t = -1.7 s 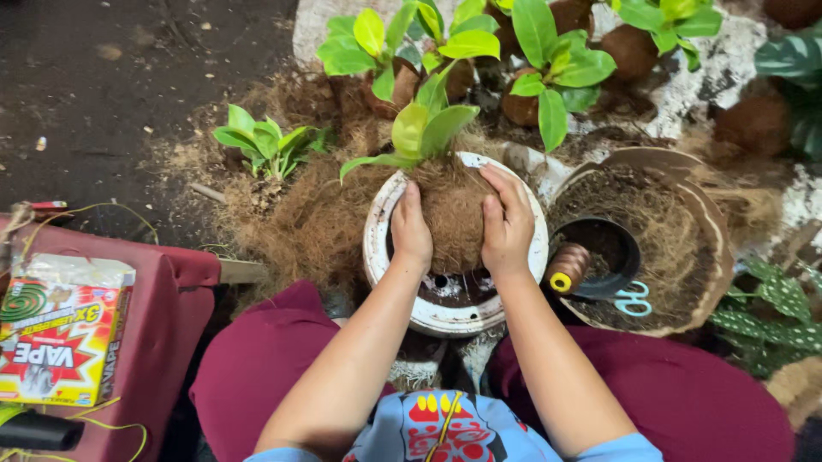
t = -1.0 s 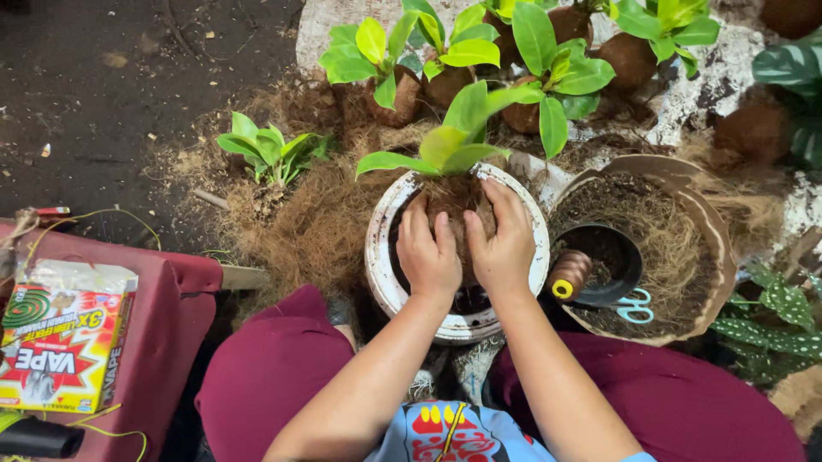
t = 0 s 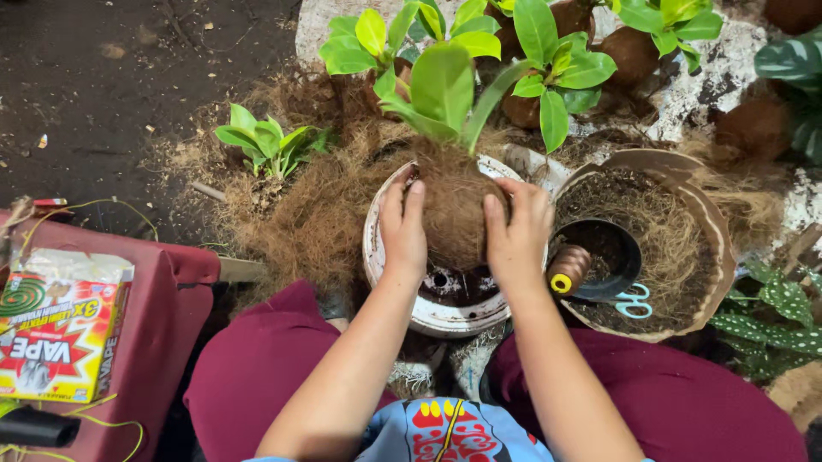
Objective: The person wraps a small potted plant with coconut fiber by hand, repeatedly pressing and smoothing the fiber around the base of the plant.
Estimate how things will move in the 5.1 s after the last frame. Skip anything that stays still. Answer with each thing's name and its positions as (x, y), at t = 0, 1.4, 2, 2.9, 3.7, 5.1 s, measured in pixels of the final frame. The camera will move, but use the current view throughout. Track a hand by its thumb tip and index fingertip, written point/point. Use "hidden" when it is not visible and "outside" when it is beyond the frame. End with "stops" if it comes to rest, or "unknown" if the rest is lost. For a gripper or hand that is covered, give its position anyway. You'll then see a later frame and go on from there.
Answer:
leafy plant with coconut fiber ball: (452, 205) (435, 188) (455, 197) (462, 207) (450, 224) (460, 213)
left hand: (418, 187)/(413, 173) (423, 166)/(435, 169) (425, 182)/(409, 173) (428, 195)/(431, 173) (412, 226)/(400, 201) (389, 214)/(421, 187)
right hand: (495, 197)/(504, 182) (418, 218)/(440, 186) (517, 177)/(515, 149) (500, 205)/(509, 182) (496, 195)/(480, 180) (506, 190)/(495, 183)

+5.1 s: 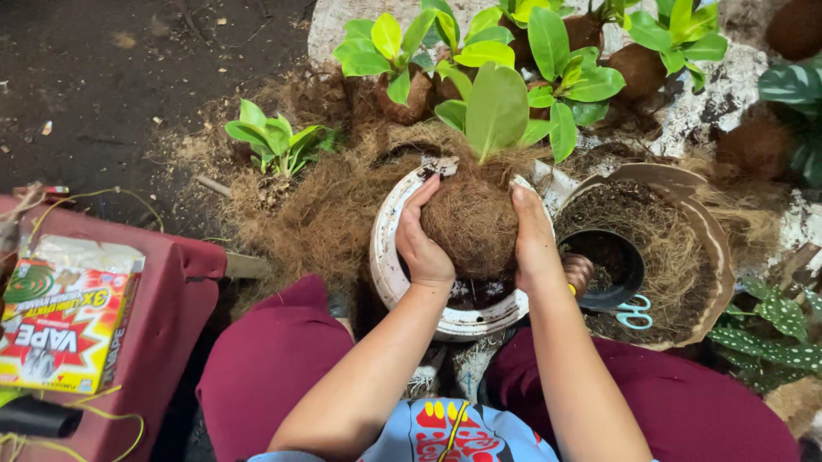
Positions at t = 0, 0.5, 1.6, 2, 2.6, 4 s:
leafy plant with coconut fiber ball: (473, 216) (466, 209) (468, 214) (462, 214) (460, 222) (453, 206)
left hand: (405, 214)/(436, 188) (403, 186)/(429, 166) (462, 221)/(438, 180) (451, 222)/(419, 183) (449, 212)/(428, 190) (427, 181)/(408, 187)
right hand: (519, 196)/(506, 189) (516, 196)/(514, 185) (485, 213)/(505, 184) (508, 209)/(499, 184) (496, 209)/(502, 191) (524, 185)/(494, 170)

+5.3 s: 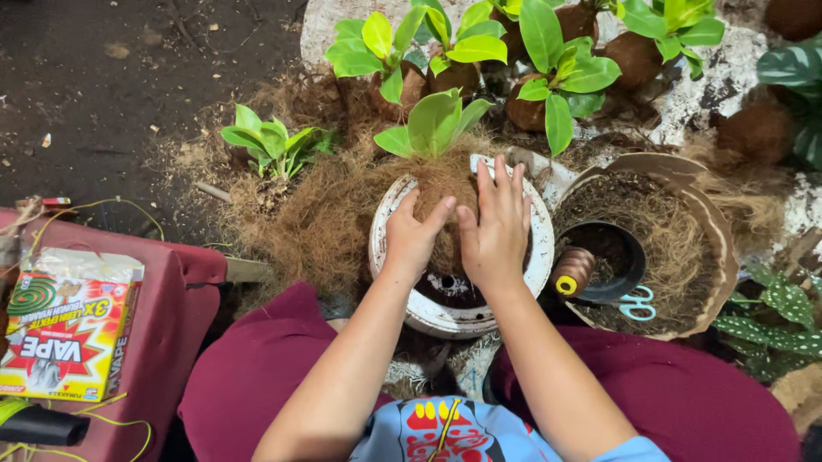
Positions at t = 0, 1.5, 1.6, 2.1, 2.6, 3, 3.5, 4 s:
left hand: (451, 201)/(425, 188) (445, 204)/(415, 188) (448, 211)/(418, 192) (439, 216)/(413, 198) (439, 215)/(416, 196) (432, 204)/(419, 190) (461, 208)/(432, 188) (448, 206)/(437, 188)
right hand: (460, 205)/(481, 164) (470, 193)/(483, 158) (470, 199)/(493, 160) (455, 215)/(487, 169) (445, 220)/(465, 171) (518, 201)/(489, 186) (509, 186)/(500, 166) (470, 218)/(488, 172)

